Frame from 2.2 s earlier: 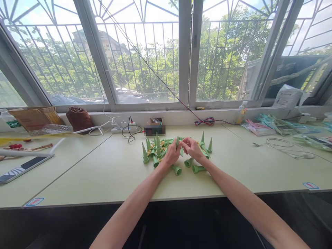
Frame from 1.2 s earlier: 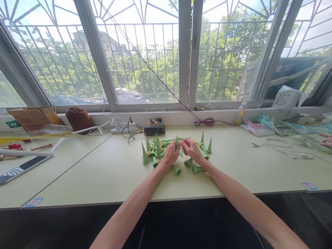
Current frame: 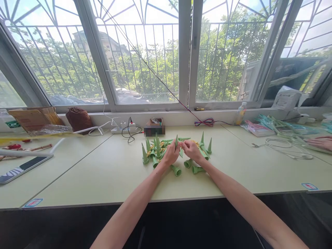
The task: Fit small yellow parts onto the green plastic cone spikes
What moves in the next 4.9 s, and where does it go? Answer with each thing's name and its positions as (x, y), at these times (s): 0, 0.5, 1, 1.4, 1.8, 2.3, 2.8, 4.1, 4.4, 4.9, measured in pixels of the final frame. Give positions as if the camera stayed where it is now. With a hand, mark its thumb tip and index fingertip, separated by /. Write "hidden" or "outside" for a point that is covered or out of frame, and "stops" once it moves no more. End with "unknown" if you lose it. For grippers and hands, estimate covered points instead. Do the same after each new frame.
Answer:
green plastic cone spike: (176, 142) (176, 141) (175, 140) (176, 140) (177, 140) (177, 144) (178, 144) (180, 148) hidden hidden
left hand: (181, 143)/(180, 147) (180, 143)/(179, 145) (179, 141)/(179, 144) (180, 142)/(179, 144) (180, 142)/(180, 143) (180, 145)/(179, 148) (181, 146)/(180, 149) (184, 148)/(184, 146) (188, 158)/(186, 163) (185, 159)/(184, 164)
right hand: (181, 142)/(184, 150) (180, 144)/(183, 150) (180, 145)/(181, 150) (180, 144)/(185, 152) (180, 143)/(186, 151) (186, 138)/(189, 146) (185, 139)/(188, 147) (183, 140)/(184, 145) (186, 138)/(186, 143) (180, 144)/(178, 146)

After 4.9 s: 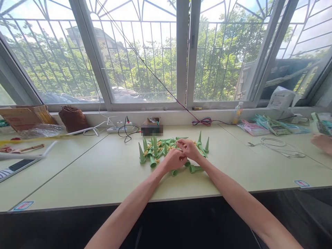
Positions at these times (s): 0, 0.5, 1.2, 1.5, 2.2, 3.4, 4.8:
left hand: (183, 158)/(181, 164) (182, 155)/(182, 159) (180, 154)/(180, 159) (181, 154)/(180, 159) (181, 155)/(180, 160) (182, 155)/(181, 161) (181, 153)/(180, 156)
right hand: (178, 143)/(176, 145) (180, 141)/(178, 143) (177, 136)/(175, 138) (164, 135)/(163, 135) (164, 142)/(160, 142) (167, 140)/(162, 141) (181, 145)/(178, 146)

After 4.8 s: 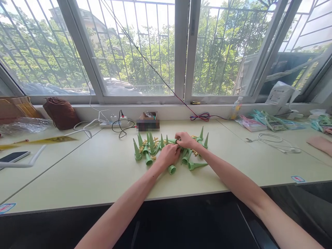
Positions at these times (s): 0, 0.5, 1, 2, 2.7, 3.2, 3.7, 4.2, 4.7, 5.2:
green plastic cone spike: (172, 142) (179, 139) (176, 141) (175, 138) (179, 141) (179, 142) (178, 138) (176, 137) stops
left hand: (178, 149)/(177, 152) (182, 146)/(180, 145) (175, 136)/(179, 137) (178, 142)/(176, 129) (182, 144)/(178, 147) (182, 145)/(177, 149) (182, 143)/(178, 145) (183, 142)/(182, 141) (180, 138)/(176, 144) (180, 139)/(175, 144)
right hand: (178, 141)/(176, 141) (181, 138)/(180, 140) (177, 142)/(176, 141) (194, 138)/(191, 138) (194, 147)/(195, 147) (196, 149)/(197, 150) (183, 137)/(183, 140) (182, 136)/(182, 139) (181, 137)/(180, 141) (179, 138)/(179, 138)

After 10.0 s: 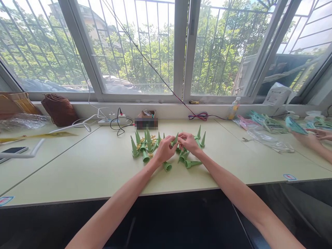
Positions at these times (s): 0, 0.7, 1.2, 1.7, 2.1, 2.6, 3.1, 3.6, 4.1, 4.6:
green plastic cone spike: (175, 140) (173, 137) (173, 138) (172, 136) (172, 136) (172, 136) (174, 136) (172, 136) (173, 137) (170, 135)
right hand: (176, 138)/(178, 139) (176, 137)/(175, 137) (177, 136)/(177, 138) (176, 137)/(176, 140) (176, 137)/(175, 139) (176, 136)/(180, 143) (177, 133)/(181, 144) (177, 137)/(179, 142) (177, 136)/(185, 143) (176, 136)/(177, 140)

